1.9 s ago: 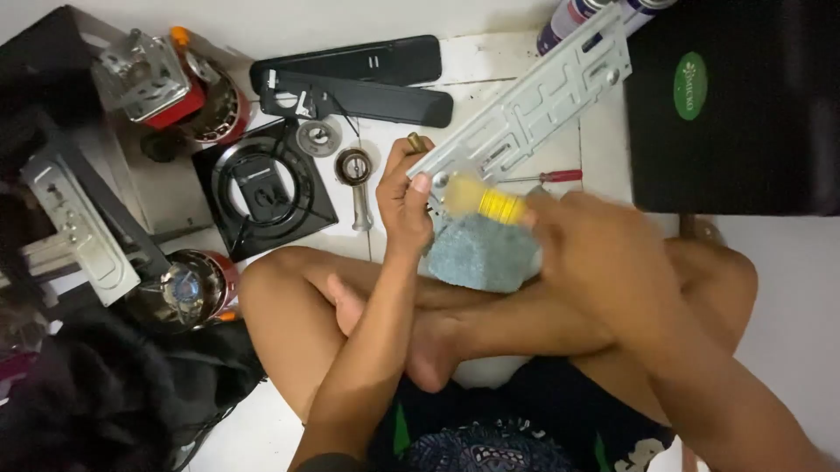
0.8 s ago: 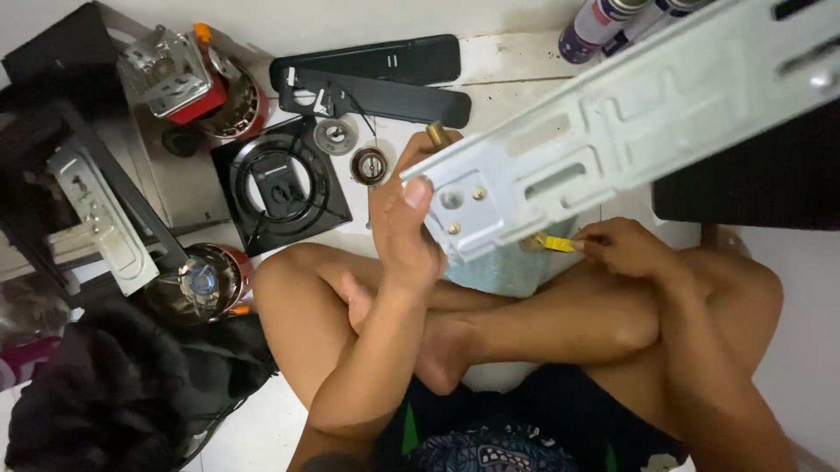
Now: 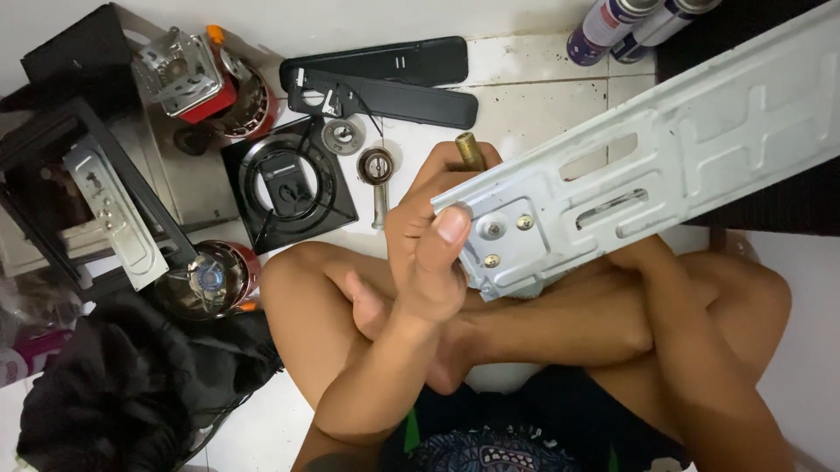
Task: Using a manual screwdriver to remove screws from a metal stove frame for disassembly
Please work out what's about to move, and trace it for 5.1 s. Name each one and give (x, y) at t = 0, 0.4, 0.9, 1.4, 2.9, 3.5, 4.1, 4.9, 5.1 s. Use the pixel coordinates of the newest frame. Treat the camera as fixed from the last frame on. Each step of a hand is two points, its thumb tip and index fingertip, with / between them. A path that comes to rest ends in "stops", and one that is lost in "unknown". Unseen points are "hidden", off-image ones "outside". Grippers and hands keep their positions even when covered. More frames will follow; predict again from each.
silver slotted metal stove frame: (656, 164) (660, 172) (661, 157) (676, 156) (562, 138) (594, 150) (592, 147) (543, 102) (549, 104)
red-handled screwdriver: (579, 185) (579, 185) hidden hidden hidden (701, 155) (681, 152) (521, 255) (519, 254)
left hand: (461, 215)/(509, 195) (461, 223)/(514, 200) (472, 238)/(513, 202) (485, 241)/(515, 204) (440, 144)/(455, 150) (484, 154)/(499, 168) (502, 159)/(491, 180) (459, 165)/(466, 151) (463, 163)/(467, 148)
right hand: (583, 258)/(577, 239) (575, 267)/(569, 236) (558, 358)/(583, 361) (517, 356)/(538, 375) (610, 194)/(615, 182) (681, 162)/(649, 157) (645, 163)/(627, 153) (533, 293)/(518, 274) (535, 287)/(518, 270)

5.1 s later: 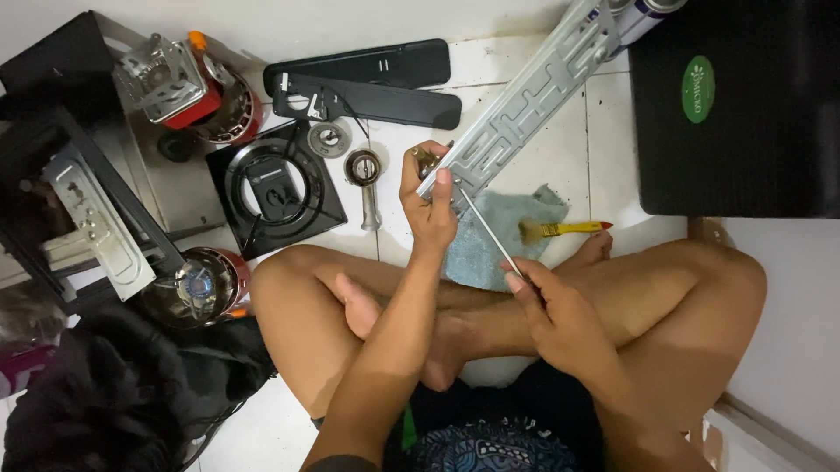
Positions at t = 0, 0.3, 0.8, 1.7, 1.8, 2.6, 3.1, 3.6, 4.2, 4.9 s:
silver slotted metal stove frame: (522, 102) (525, 103) (524, 102) (533, 100) (532, 101) (540, 110) (526, 113) (514, 106) (540, 113) (529, 110)
red-handled screwdriver: (503, 250) (505, 250) (503, 250) (510, 251) (511, 250) (528, 246) (526, 234) (518, 270) (529, 253) (523, 244)
left hand: (442, 163)/(446, 149) (443, 166)/(444, 150) (445, 166)/(446, 151) (451, 167)/(455, 152) (450, 172)/(451, 153) (474, 172)/(470, 158) (453, 169)/(450, 154) (441, 175)/(438, 157) (459, 174)/(462, 159) (446, 170)/(449, 149)
right hand: (519, 283)/(502, 267) (520, 282)/(503, 267) (526, 284)/(505, 269) (533, 287)/(511, 273) (535, 285)/(512, 274) (543, 276)/(532, 265) (542, 274)/(554, 230) (542, 288)/(517, 294) (555, 277)/(552, 314) (562, 282)/(597, 250)

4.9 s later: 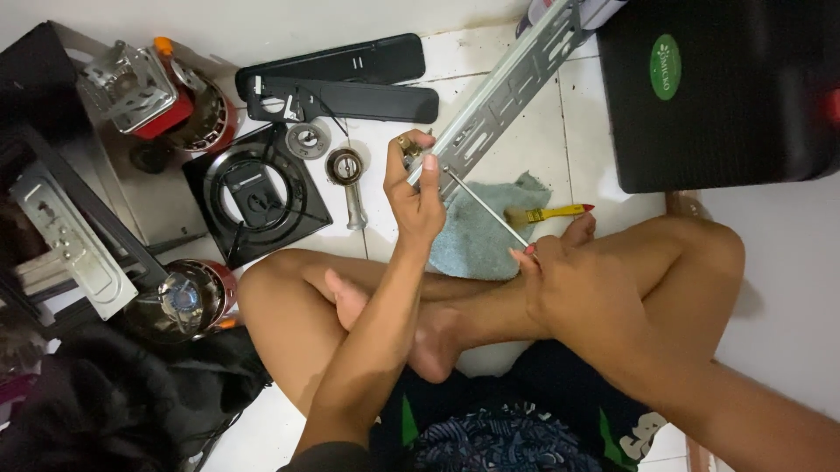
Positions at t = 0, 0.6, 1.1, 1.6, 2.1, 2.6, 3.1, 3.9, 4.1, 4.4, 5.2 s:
silver slotted metal stove frame: (505, 94) (514, 93) (508, 90) (517, 90) (492, 88) (510, 96) (514, 91) (519, 98) (515, 93) (517, 94) (514, 113)
red-handled screwdriver: (508, 227) (507, 242) (502, 249) (504, 253) (498, 250) (505, 244) (508, 241) (525, 224) (518, 226) (515, 228) (511, 215)
left hand: (429, 157)/(430, 137) (426, 150)/(442, 139) (418, 156)/(432, 139) (430, 164)/(431, 140) (418, 159)/(422, 139) (434, 163)/(436, 143) (432, 151)/(439, 138) (448, 158)/(447, 138) (446, 157)/(443, 139) (445, 155)/(445, 141) (443, 151)/(445, 145)
right hand: (548, 261)/(579, 227) (542, 261)/(585, 284) (517, 275)/(532, 309) (526, 281)/(525, 311) (533, 259)/(601, 312) (563, 280)/(624, 242) (557, 253)/(586, 288) (548, 262)/(547, 238) (543, 266)/(536, 240) (535, 269)/(528, 239) (539, 257)/(527, 216)

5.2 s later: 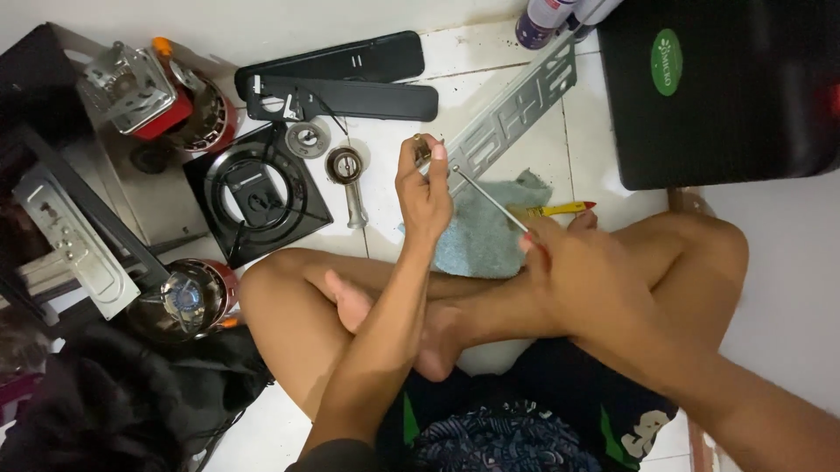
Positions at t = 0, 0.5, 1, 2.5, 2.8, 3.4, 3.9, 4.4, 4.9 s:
silver slotted metal stove frame: (509, 111) (503, 123) (496, 131) (498, 167) (490, 169) (496, 170) (497, 171) (500, 173) (472, 179)
red-handled screwdriver: (508, 214) (512, 202) (509, 200) (536, 169) (514, 153) (477, 155) (470, 158) (476, 154) (468, 173)
left hand: (438, 151)/(441, 144) (432, 146)/(435, 151) (437, 149)/(437, 156) (457, 166)/(432, 172) (453, 159)/(430, 173) (451, 153)/(433, 173) (453, 156)/(439, 178) (455, 157)/(439, 179) (459, 154)/(441, 173)
right hand: (536, 256)/(524, 215) (537, 216)/(524, 228) (535, 216)/(528, 215) (554, 139)/(555, 140) (517, 134)/(515, 137) (514, 87)/(499, 140) (501, 95)/(491, 147) (516, 111)/(486, 160) (488, 156)/(506, 177)

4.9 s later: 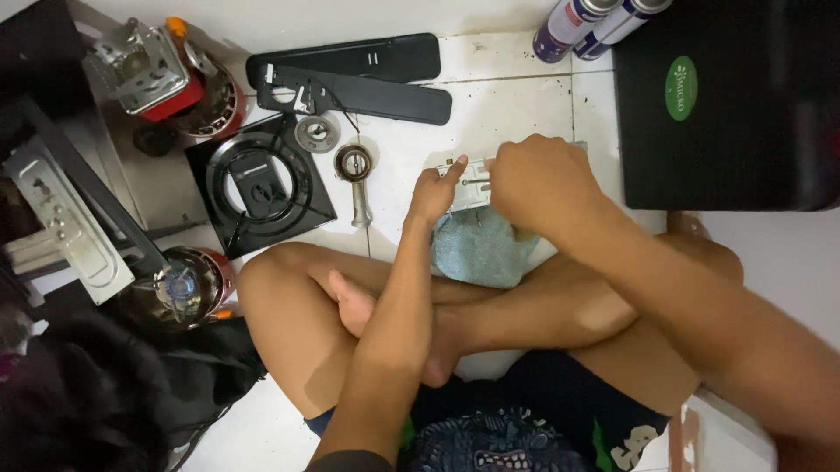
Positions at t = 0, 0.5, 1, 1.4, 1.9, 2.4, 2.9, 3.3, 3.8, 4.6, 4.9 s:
silver slotted metal stove frame: (478, 184) (474, 187) (488, 183) (484, 184) (476, 186) (477, 187) (491, 183) (501, 182) (510, 180) (516, 176) (520, 176)
red-handled screwdriver: (483, 181) (475, 179) (488, 178) (485, 180) (476, 182) (481, 184) (493, 183) (502, 184) (516, 184) (503, 191) (502, 194)
left hand: (469, 158)/(445, 175) (467, 157)/(448, 178) (468, 158)/(448, 178) (466, 157)/(450, 177) (469, 156)/(450, 175) (468, 155)/(454, 178) (469, 155)/(454, 173) (468, 165)/(459, 174) stops
right hand: (505, 166)/(521, 188) (500, 166)/(516, 182) (504, 157)/(530, 173) (511, 179)/(526, 173) (512, 187)/(516, 176) (516, 201)/(509, 185) (536, 198)/(527, 177) (520, 191)/(544, 181) (537, 179)/(563, 193) (519, 188)/(543, 216) (518, 192)/(544, 221)

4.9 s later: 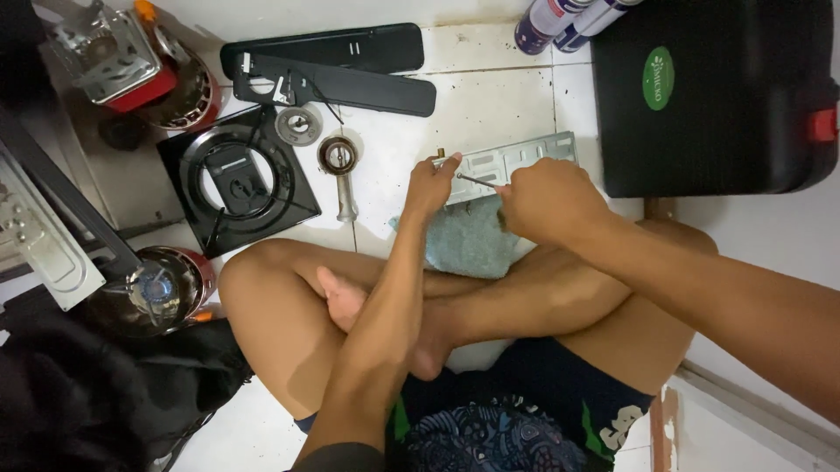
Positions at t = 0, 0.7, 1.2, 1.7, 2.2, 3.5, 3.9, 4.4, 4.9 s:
red-handled screwdriver: (491, 185) (495, 186) (487, 183) (487, 183) (489, 183) (545, 163) (527, 226) (503, 251) (497, 250)
left hand: (456, 156)/(450, 168) (456, 155)/(450, 167) (457, 156)/(452, 170) (455, 154)/(452, 172) (457, 154)/(452, 173) (461, 179)/(449, 162) (458, 194)/(455, 171) (465, 203)/(446, 183) (462, 209)/(444, 187)
right hand: (507, 183)/(532, 211) (529, 194)/(535, 202) (521, 189)/(532, 200) (520, 189)/(529, 200) (527, 186)/(534, 199) (572, 177)/(599, 186) (552, 249)/(548, 238) (524, 267)/(518, 294) (519, 267)/(514, 284)

